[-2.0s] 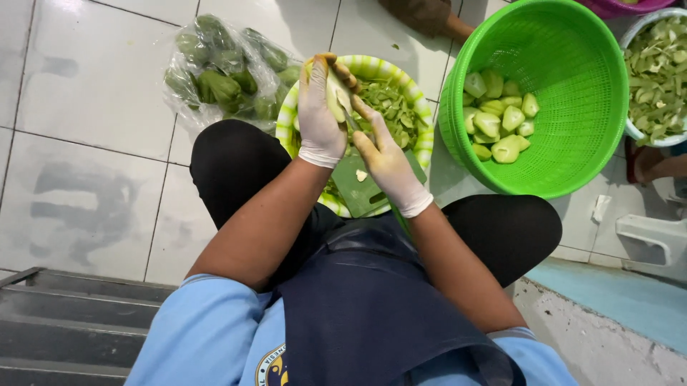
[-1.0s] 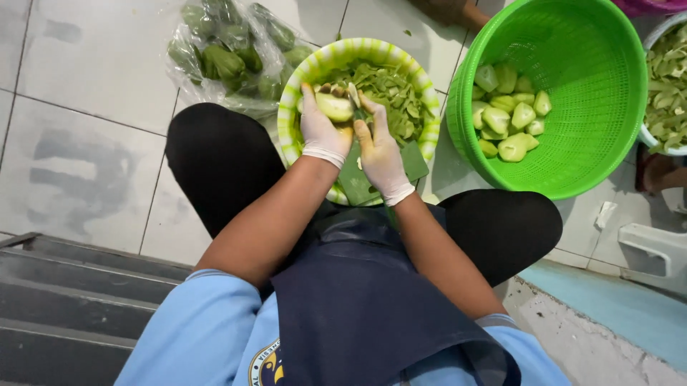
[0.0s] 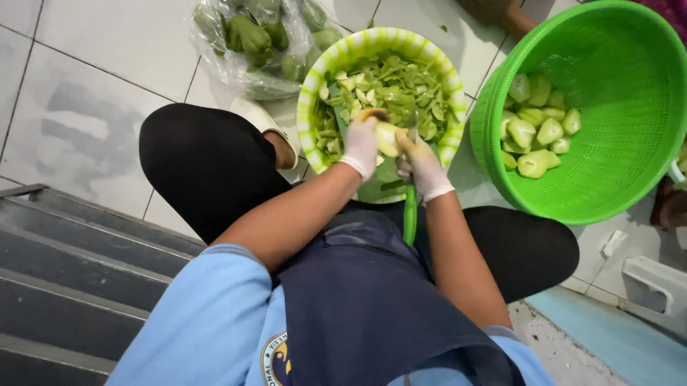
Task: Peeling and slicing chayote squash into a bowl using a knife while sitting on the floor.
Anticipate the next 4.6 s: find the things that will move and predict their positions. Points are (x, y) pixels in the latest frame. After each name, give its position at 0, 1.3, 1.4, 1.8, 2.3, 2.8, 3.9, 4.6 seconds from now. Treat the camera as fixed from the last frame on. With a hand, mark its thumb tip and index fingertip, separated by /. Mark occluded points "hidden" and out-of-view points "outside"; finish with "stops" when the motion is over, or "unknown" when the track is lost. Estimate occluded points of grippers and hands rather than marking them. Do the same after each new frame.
green-handled knife: (411, 180) (453, 200) (454, 199) (453, 203) (447, 206) (444, 197) (441, 151) (431, 146)
peeled chayote half: (388, 137) (586, 95) stops
whole green chayote: (250, 38) (250, 38) (250, 38) (250, 38) (250, 38) (318, 48) (418, 134) (410, 155)
left hand: (377, 122)/(387, 112) (289, 89)/(258, 95) (286, 103)/(257, 107) (305, 111)/(276, 78) (311, 124)/(282, 85) (319, 25)/(311, 39) (410, 161)/(421, 104) (400, 182)/(408, 136)
right hand: (399, 131)/(395, 139) (472, 152)/(453, 145) (471, 151)/(451, 147) (465, 153)/(447, 152) (459, 155)/(432, 156) (447, 153)/(434, 152) (431, 146)/(446, 103) (426, 145)/(432, 135)

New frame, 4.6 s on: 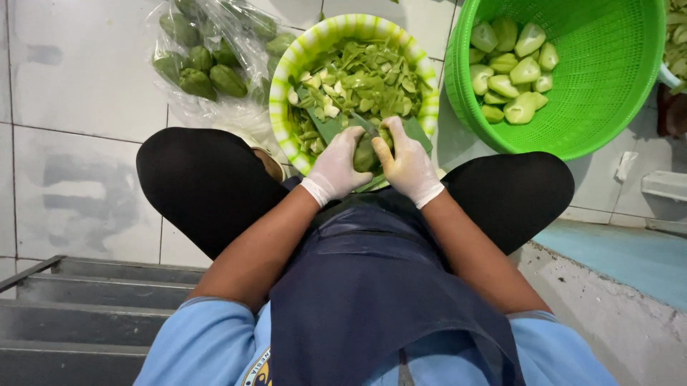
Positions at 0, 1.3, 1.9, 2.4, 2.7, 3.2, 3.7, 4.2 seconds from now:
green-handled knife: (380, 137) (420, 136) (379, 118) (361, 136) (364, 136) (369, 127) (365, 111) (409, 143)
whole green chayote: (365, 151) (398, 102) (348, 102) (345, 92) (346, 93) (352, 100) (348, 105) (359, 120)
left hand: (368, 178)/(363, 132) (385, 115)/(359, 74) (322, 72)/(342, 81) (316, 73)/(340, 76) (318, 69)/(335, 73) (329, 73)/(336, 80) (331, 77)/(334, 82) (350, 100)/(348, 91)
right hand: (373, 138)/(379, 126) (445, 93)/(403, 106) (379, 119)/(377, 86) (357, 148)/(360, 111) (360, 148)/(360, 110) (364, 139)/(366, 103) (364, 123)/(368, 94) (400, 101)/(400, 114)

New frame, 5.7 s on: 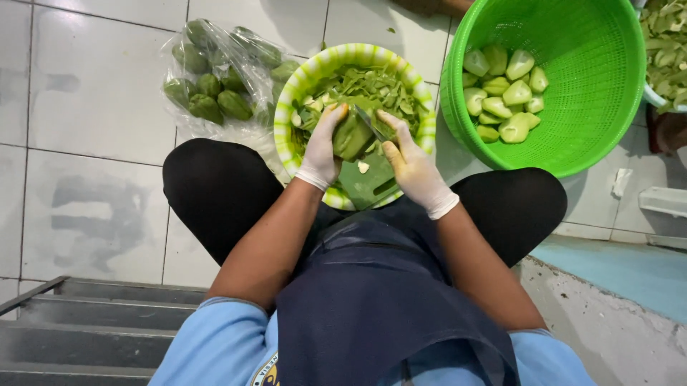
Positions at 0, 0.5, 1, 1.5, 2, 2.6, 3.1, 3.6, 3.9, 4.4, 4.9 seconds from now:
green-handled knife: (383, 136) (408, 154) (358, 157) (352, 151) (355, 147) (364, 133) (375, 122) (398, 167) (401, 166) (348, 156) (365, 130)
whole green chayote: (353, 131) (362, 132) (347, 118) (347, 117) (340, 118) (346, 126) (356, 136) (363, 135) (347, 124) (342, 119) (350, 134)
left hand: (343, 110)/(344, 108) (345, 108)/(355, 107) (329, 94)/(344, 99) (324, 96)/(338, 99) (321, 96)/(324, 94) (330, 104)/(334, 104) (348, 110)/(349, 107) (355, 114)/(357, 104) (326, 105)/(336, 103) (321, 95)/(325, 92) (337, 105)/(341, 99)
right hand: (383, 144)/(378, 113) (401, 112)/(391, 110) (360, 168)/(355, 133) (353, 162)/(354, 130) (359, 156)/(354, 123) (368, 143)/(368, 112) (377, 129)/(379, 109) (389, 117)/(387, 109) (393, 128)/(386, 120) (352, 167)/(346, 135) (371, 144)/(367, 111)

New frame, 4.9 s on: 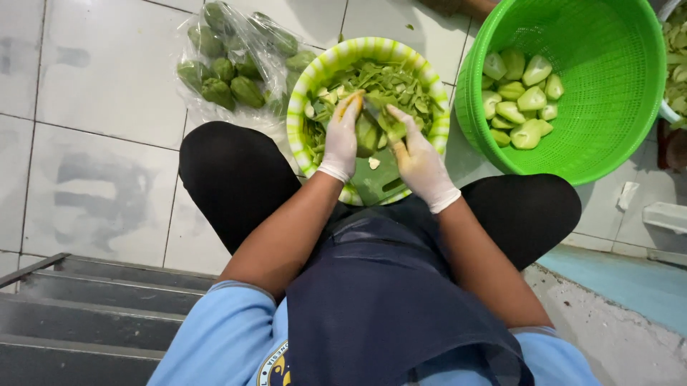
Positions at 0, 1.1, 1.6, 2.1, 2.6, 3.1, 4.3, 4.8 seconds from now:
green-handled knife: (384, 123) (403, 132) (415, 159) (386, 136) (411, 163) (386, 138) (386, 136) (389, 116)
whole green chayote: (366, 127) (368, 124) (381, 131) (367, 121) (370, 119) (361, 117) (363, 120) (370, 128)
left hand: (355, 96)/(359, 90) (359, 98)/(362, 97) (381, 109)/(382, 104) (350, 93)/(361, 97) (350, 94)/(359, 91) (346, 89)/(356, 93) (355, 96)/(355, 90) (370, 104)/(371, 93)
right hand: (389, 138)/(388, 104) (407, 138)/(404, 105) (405, 122)/(403, 100) (385, 147)/(389, 110) (409, 120)/(400, 106) (384, 153)/(379, 119) (385, 142)/(387, 110) (391, 123)/(393, 104)

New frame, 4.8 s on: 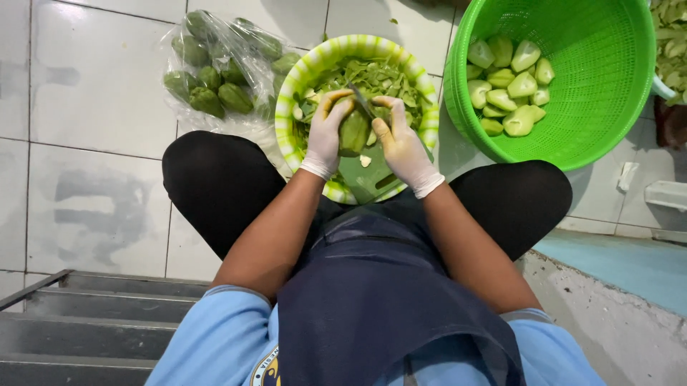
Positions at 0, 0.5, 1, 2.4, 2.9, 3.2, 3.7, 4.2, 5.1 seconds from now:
green-handled knife: (371, 114) (362, 142) (374, 114) (382, 118) (404, 165) (385, 179) (390, 142) (382, 146) (369, 135)
whole green chayote: (354, 127) (341, 116) (351, 125) (357, 129) (360, 120) (357, 126) (341, 125) (363, 122) (339, 116)
left hand: (352, 103)/(352, 92) (320, 90)/(336, 91) (334, 95)/(340, 93) (349, 106)/(357, 93) (340, 100)/(350, 89) (347, 102)/(349, 105) (325, 108)/(338, 98) (348, 96)/(360, 86) (314, 91)/(326, 93)
right hand: (374, 120)/(374, 101) (366, 148)/(360, 111) (376, 123)/(374, 98) (385, 123)/(383, 104) (396, 115)/(390, 109) (375, 131)/(375, 130) (382, 143)/(382, 129) (370, 146)/(370, 133) (368, 151)/(364, 116)

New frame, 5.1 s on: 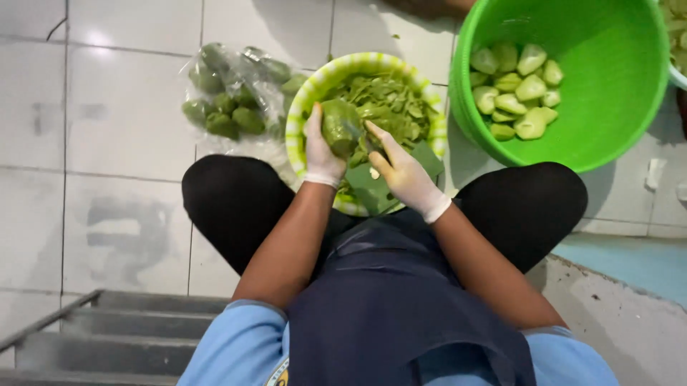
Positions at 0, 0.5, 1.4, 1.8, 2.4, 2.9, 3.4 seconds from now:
green-handled knife: (367, 143) (351, 157) (358, 152) (359, 141) (408, 175) (372, 140) (373, 133)
whole green chayote: (340, 127) (338, 123) (339, 128) (343, 129) (357, 139) (346, 133) (350, 136)
left hand: (315, 103)/(327, 105) (312, 103)/(331, 106) (316, 102)/(330, 106) (324, 106)/(338, 109) (343, 120)/(341, 114) (331, 110)/(345, 115) (335, 119)/(347, 114)
right hand: (366, 158)/(362, 125) (354, 167)/(348, 133) (364, 166)/(355, 132) (363, 153)/(358, 126) (387, 134)/(383, 127) (374, 154)/(369, 120) (377, 150)/(375, 121)

